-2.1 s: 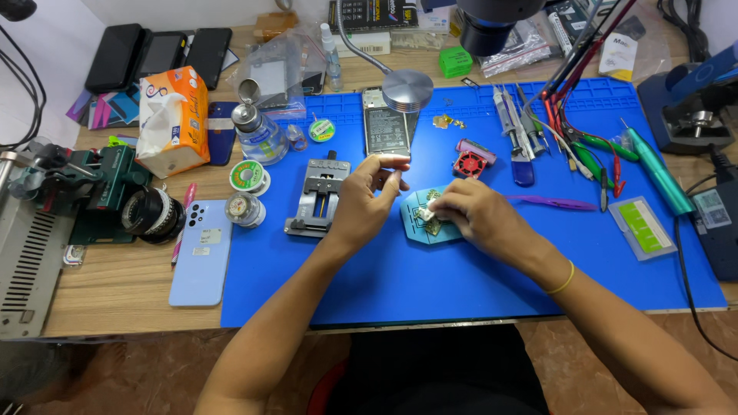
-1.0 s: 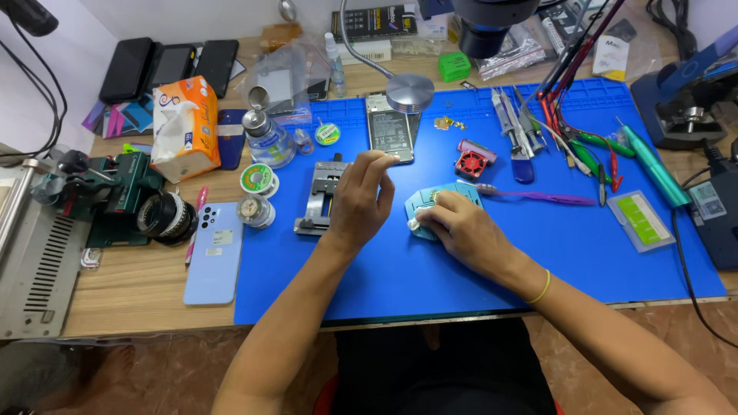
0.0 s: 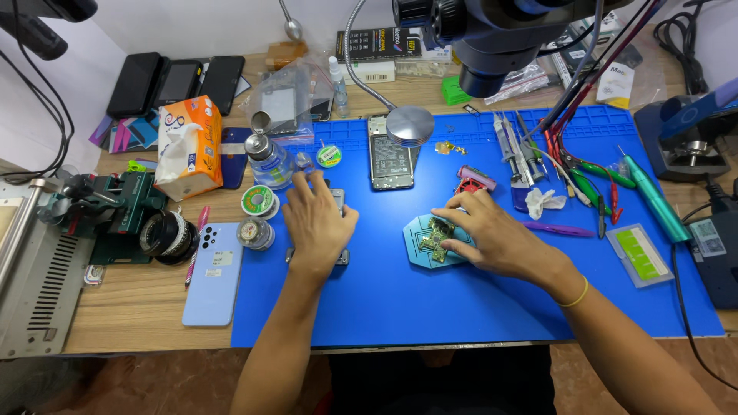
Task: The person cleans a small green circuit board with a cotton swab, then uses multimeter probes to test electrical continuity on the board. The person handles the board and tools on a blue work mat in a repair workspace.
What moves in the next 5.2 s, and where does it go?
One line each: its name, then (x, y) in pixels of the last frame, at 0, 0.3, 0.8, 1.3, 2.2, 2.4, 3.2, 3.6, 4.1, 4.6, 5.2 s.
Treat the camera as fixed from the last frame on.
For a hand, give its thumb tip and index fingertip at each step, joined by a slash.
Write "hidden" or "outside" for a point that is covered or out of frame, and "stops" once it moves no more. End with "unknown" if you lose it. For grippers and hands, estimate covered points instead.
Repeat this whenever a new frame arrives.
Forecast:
small green circuit board: (435, 240) (435, 240) (438, 235) (436, 232) (432, 208) (429, 212) (408, 209) (412, 215) (414, 214) (414, 214) (427, 212)
black test lead clip: hidden hidden hidden (559, 228) (496, 211) (484, 210) (443, 206) (435, 211) (433, 211) (434, 210) (450, 225)
left hand: (343, 212)/(319, 179) (388, 195)/(393, 190) (439, 253)/(430, 231) (431, 247)/(431, 220) (410, 199)/(425, 200) (408, 196)/(419, 187) (413, 202)/(409, 190) (415, 207)/(406, 204) (416, 207)/(406, 206) (417, 208)/(405, 208) (427, 225)/(429, 228)
right hand: (443, 243)/(437, 219) (486, 216)/(487, 203) (601, 181)/(606, 174) (568, 203)/(576, 187) (465, 223)/(472, 197) (445, 220)/(448, 218) (440, 213)/(435, 203) (438, 216)/(428, 215) (436, 213)/(425, 213) (437, 210)/(426, 208) (446, 226)/(443, 215)

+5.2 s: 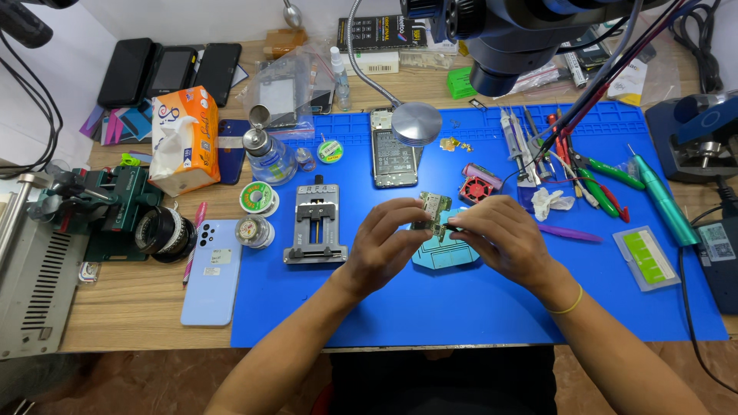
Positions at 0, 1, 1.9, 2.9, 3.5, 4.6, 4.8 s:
small green circuit board: (431, 214) (433, 226) (432, 226) (443, 224) (443, 224) (436, 229) (436, 230)
black test lead clip: (454, 228) (443, 217) (441, 216) hidden hidden (444, 214) (443, 215)
left hand: (431, 228)/(433, 233) (430, 214)/(430, 202) (432, 213)/(430, 200) (427, 237)/(437, 236) (426, 234)/(434, 232) (429, 218)/(432, 216) (430, 218)/(432, 216)
right hand: (450, 229)/(448, 219) (447, 217)/(443, 214) (442, 217)/(440, 213) (456, 236)/(452, 235) (452, 234)/(450, 233) (446, 211)/(441, 213) (445, 212)/(441, 214)

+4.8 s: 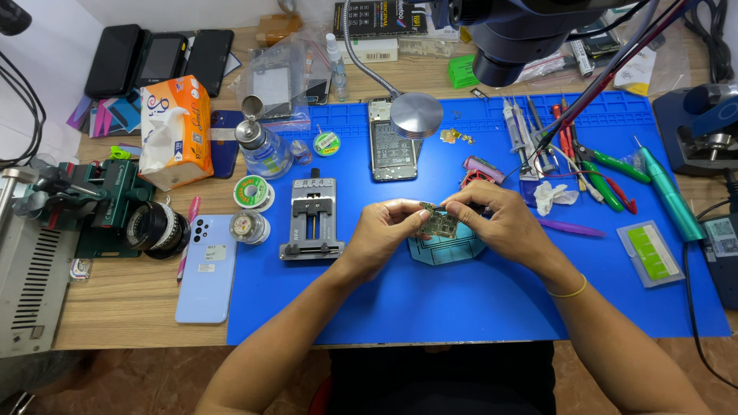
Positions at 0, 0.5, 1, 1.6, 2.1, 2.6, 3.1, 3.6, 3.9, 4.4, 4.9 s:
small green circuit board: (437, 224) (430, 214) (429, 209) (426, 203) (433, 205) (429, 206) (429, 204) (428, 205) (430, 200) (432, 204) (447, 226)
black test lead clip: (445, 209) (443, 197) (447, 189) (437, 179) (444, 181) (439, 181) (440, 180) (438, 181) (440, 174) (445, 174) (445, 191)
red test lead clip: (632, 206) hidden hidden (522, 177) (466, 202) (453, 207) (451, 207) (450, 211) (456, 208) (468, 197) (479, 200)
left hand: (431, 212)/(433, 209) (420, 201)/(422, 207) (417, 198)/(417, 202) (416, 198)/(420, 195) (417, 200)/(423, 193) (416, 200)/(422, 191) (415, 199)/(421, 191) (414, 202)/(418, 193) (415, 199)/(418, 192) (417, 201)/(421, 196) (429, 225)/(450, 208)
right hand: (448, 206)/(442, 208) (597, 162)/(591, 159) (631, 177)/(637, 176) (522, 178)/(526, 177) (459, 204)/(457, 195) (449, 211)/(454, 199) (448, 209)/(453, 199) (443, 214)/(448, 206) (447, 212)/(451, 205) (453, 207)/(456, 200) (473, 204)/(474, 202)

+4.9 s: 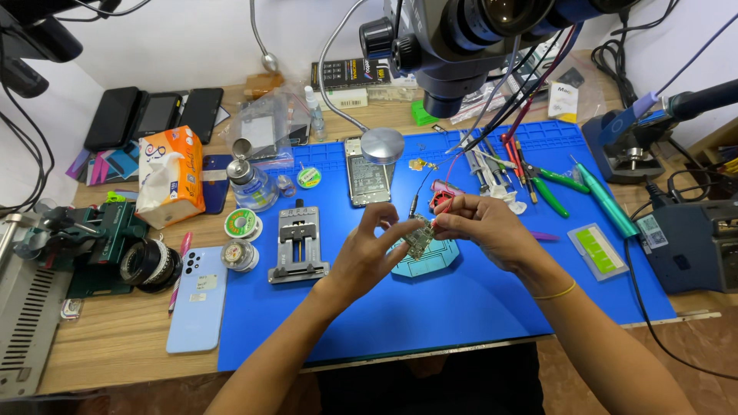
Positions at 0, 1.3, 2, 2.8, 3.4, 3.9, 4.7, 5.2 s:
black test lead clip: (413, 207) (421, 211) (418, 212) (417, 212) (417, 212) hidden hidden (421, 236)
red test lead clip: (441, 212) (434, 232) (430, 234) (430, 235) (430, 234) (429, 233) (417, 220) (411, 214)
left hand: (402, 239)/(418, 221) (416, 247)/(420, 243) (415, 248)/(416, 245) (412, 248)/(415, 244) (413, 250)/(416, 245) (425, 249)/(420, 246) (418, 242)/(413, 241) (411, 233)/(405, 229)
right hand: (438, 218)/(439, 217) (437, 227)/(434, 228) (435, 230)/(433, 232) (433, 229)/(431, 232) (434, 230)/(429, 230) (426, 221)/(423, 226) (413, 218)/(417, 207) (414, 205)/(413, 202)

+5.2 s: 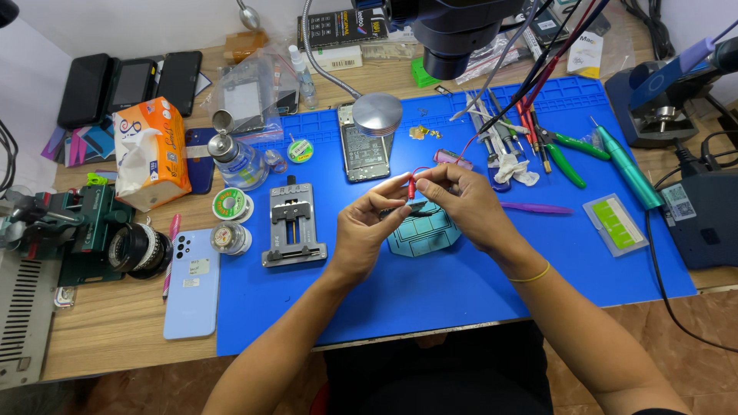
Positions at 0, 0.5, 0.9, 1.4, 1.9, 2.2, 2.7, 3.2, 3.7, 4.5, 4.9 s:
small green circuit board: (412, 207) (405, 202) (397, 202) (398, 206) (403, 204) (406, 203) (404, 201) (404, 202) (401, 204) (398, 207) (398, 209)
black test lead clip: (423, 213) (414, 211) (413, 216) (408, 217) (415, 219) (419, 219) (419, 216) (418, 217) (413, 218) stops
dark metal tweezers: hidden hidden hidden hidden hidden hidden hidden hidden (578, 216) (398, 164) (379, 149)
left hand: (412, 210)/(405, 206) (397, 201)/(391, 198) (390, 197)/(387, 194) (397, 201)/(394, 198) (398, 202)/(395, 197) (402, 202)/(398, 198) (400, 199)/(396, 196) (398, 200)/(394, 197) (396, 202)/(398, 194) (402, 199)/(394, 200) (403, 204)/(392, 203)
right hand: (415, 178)/(415, 175) (410, 198)/(414, 190) (428, 174)/(424, 170) (405, 202)/(402, 185) (543, 153)/(533, 163) (533, 138)/(529, 136) (499, 150)/(508, 155) (515, 129)/(525, 132) (598, 158)/(621, 161) (373, 194)/(369, 190) (365, 196)/(369, 193)

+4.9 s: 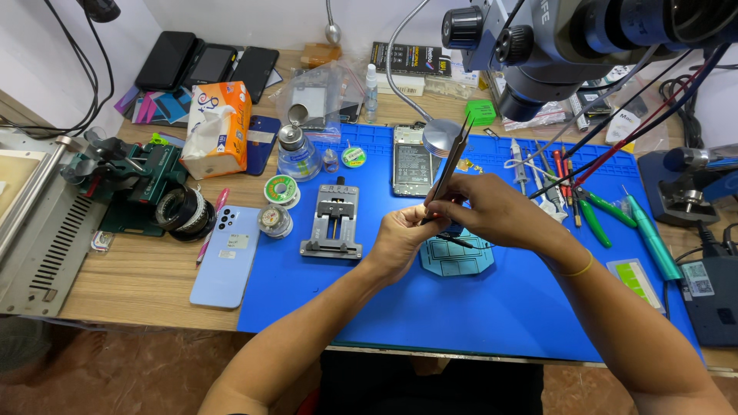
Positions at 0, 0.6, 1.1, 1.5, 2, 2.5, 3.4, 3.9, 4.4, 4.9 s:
dark metal tweezers: (450, 167) (445, 165) (439, 169) (440, 167) (438, 169) (437, 169) (438, 170) (438, 170) (439, 172) (475, 162)
right hand: (429, 205)/(428, 205) (424, 203)/(426, 207) (427, 209)/(433, 208) (429, 207)/(433, 207) (430, 205)/(429, 206) (429, 205)/(427, 205) (431, 206)/(431, 209) (429, 208)/(432, 210) (431, 207)/(431, 210) (442, 195)/(441, 198)

